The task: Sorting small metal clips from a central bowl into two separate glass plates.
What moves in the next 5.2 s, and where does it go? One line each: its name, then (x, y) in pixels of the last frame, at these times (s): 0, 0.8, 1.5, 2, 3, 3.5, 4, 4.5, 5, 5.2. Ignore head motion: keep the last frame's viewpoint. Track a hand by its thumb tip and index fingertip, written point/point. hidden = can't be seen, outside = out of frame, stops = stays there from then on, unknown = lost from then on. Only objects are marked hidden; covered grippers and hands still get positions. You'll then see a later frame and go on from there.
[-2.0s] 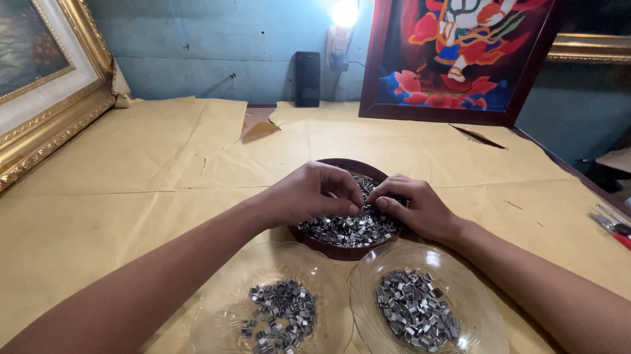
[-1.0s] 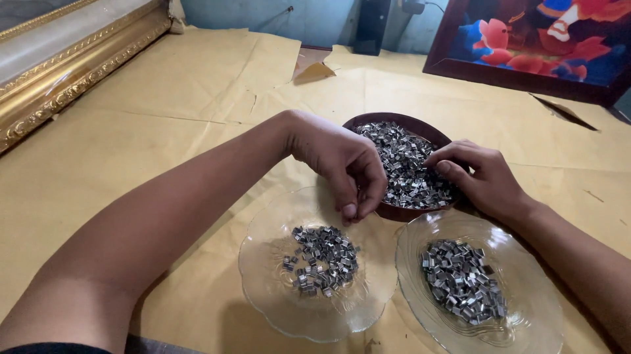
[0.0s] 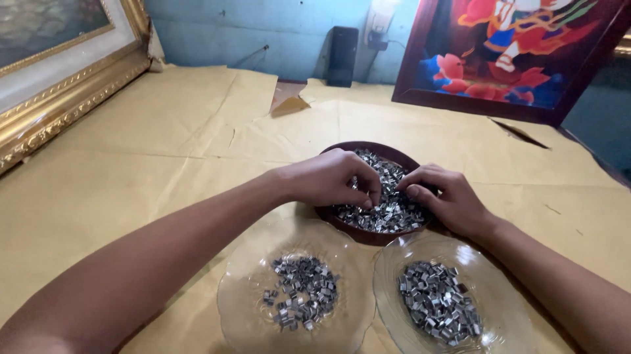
small silver metal clip: hidden (385, 180) (385, 185) (347, 244) (326, 251) hidden hidden hidden hidden hidden
left hand: (374, 208)/(378, 203) (381, 191)/(389, 171) (380, 184)/(391, 173) (341, 241)/(360, 241) (319, 248)/(334, 253) (415, 235)/(439, 230) (383, 208)/(385, 203) (383, 191)/(387, 180) (384, 177)/(390, 172) (383, 173)/(386, 169)

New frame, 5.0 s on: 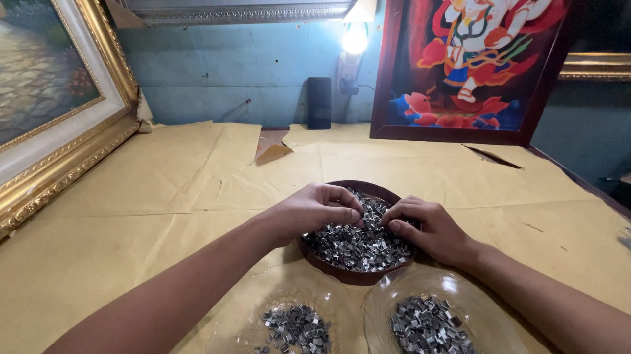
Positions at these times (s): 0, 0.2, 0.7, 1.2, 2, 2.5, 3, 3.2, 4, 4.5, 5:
small silver metal clip: (360, 222) (358, 217) (360, 228) (385, 283) hidden hidden hidden hidden hidden hidden hidden
left hand: (359, 217)/(365, 212) (356, 214)/(361, 209) (361, 233)/(363, 223) (387, 276)/(389, 262) (397, 313)/(398, 310) (391, 303)/(401, 301) (378, 260)/(387, 250) (333, 200)/(332, 188) (317, 192)/(320, 189) stops
right hand: (390, 222)/(383, 225) (390, 221)/(383, 224) (389, 223)/(383, 224) (389, 226)/(384, 225) (389, 223)/(381, 223) (389, 225)/(381, 223) (387, 225)/(381, 225) (388, 224)/(381, 224) (405, 299)/(399, 307) (422, 305)/(414, 311) (419, 305)/(414, 313)

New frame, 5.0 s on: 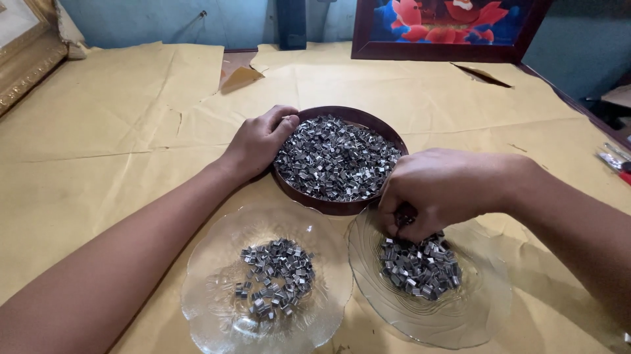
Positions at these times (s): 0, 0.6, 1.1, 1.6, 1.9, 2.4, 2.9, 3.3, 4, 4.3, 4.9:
right hand: (411, 231)/(405, 240) (402, 239)/(399, 241) (390, 229)/(421, 215) (408, 239)/(412, 239) (404, 243)/(403, 239) (410, 243)/(409, 239) (332, 220)/(321, 211) (357, 184)/(351, 177) (367, 155)/(360, 159) (385, 149)/(354, 147) (321, 184)/(302, 167)

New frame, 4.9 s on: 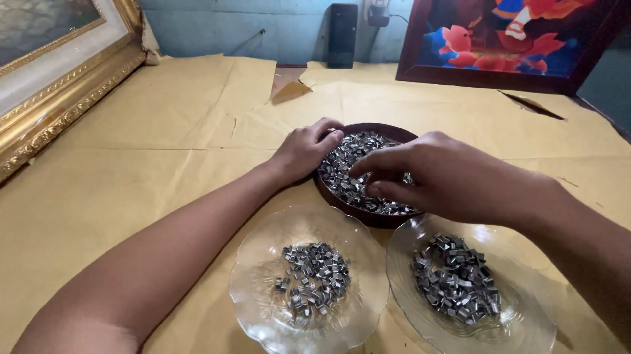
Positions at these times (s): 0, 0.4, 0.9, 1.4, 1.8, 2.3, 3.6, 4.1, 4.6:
small silver metal clip: hidden hidden (396, 177) (413, 164) (417, 187) hidden hidden hidden hidden
small silver metal clip: hidden hidden hidden hidden hidden (418, 181) (392, 187) (364, 225) (360, 222)
right hand: (369, 191)/(350, 175) (386, 185)/(385, 186) (399, 180)/(395, 181) (415, 165)/(412, 167) (418, 194)/(422, 188) (421, 177)/(414, 182) (394, 186)/(386, 187) (365, 235)/(354, 227) (362, 227)/(341, 224)

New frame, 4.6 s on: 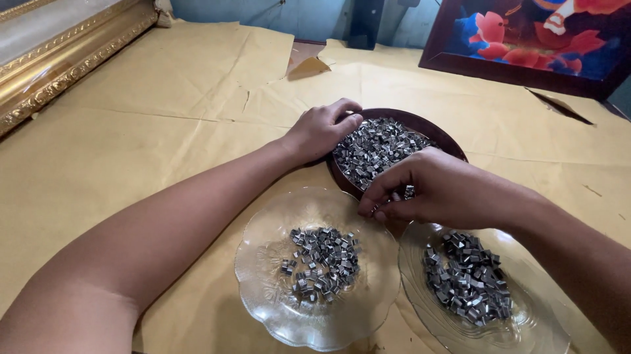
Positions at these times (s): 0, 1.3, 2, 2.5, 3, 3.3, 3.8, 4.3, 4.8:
small silver metal clip: hidden (340, 245) (376, 217) hidden hidden hidden hidden hidden hidden
small silver metal clip: hidden hidden hidden hidden hidden (411, 167) (416, 158) (447, 210) hidden
right hand: (377, 217)/(355, 212) (344, 250)/(334, 241) (397, 225)/(394, 220) (452, 216)/(454, 223) (415, 183)/(411, 179) (418, 170)/(418, 167) (428, 161)/(414, 156) (460, 185)/(429, 195) (423, 185)/(421, 187)

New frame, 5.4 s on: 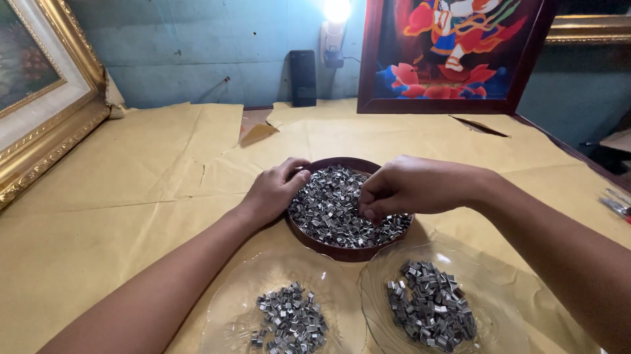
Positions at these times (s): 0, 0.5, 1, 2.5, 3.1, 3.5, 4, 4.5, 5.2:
small silver metal clip: (365, 215) (386, 238) hidden hidden hidden hidden hidden hidden hidden
right hand: (367, 216)/(376, 222) (384, 232)/(398, 242) (362, 235)/(366, 232) (364, 234)/(365, 230) (366, 226)/(368, 223) (357, 221)/(363, 223) (328, 252)/(302, 244) (352, 233)/(348, 231) (380, 210)/(356, 198)

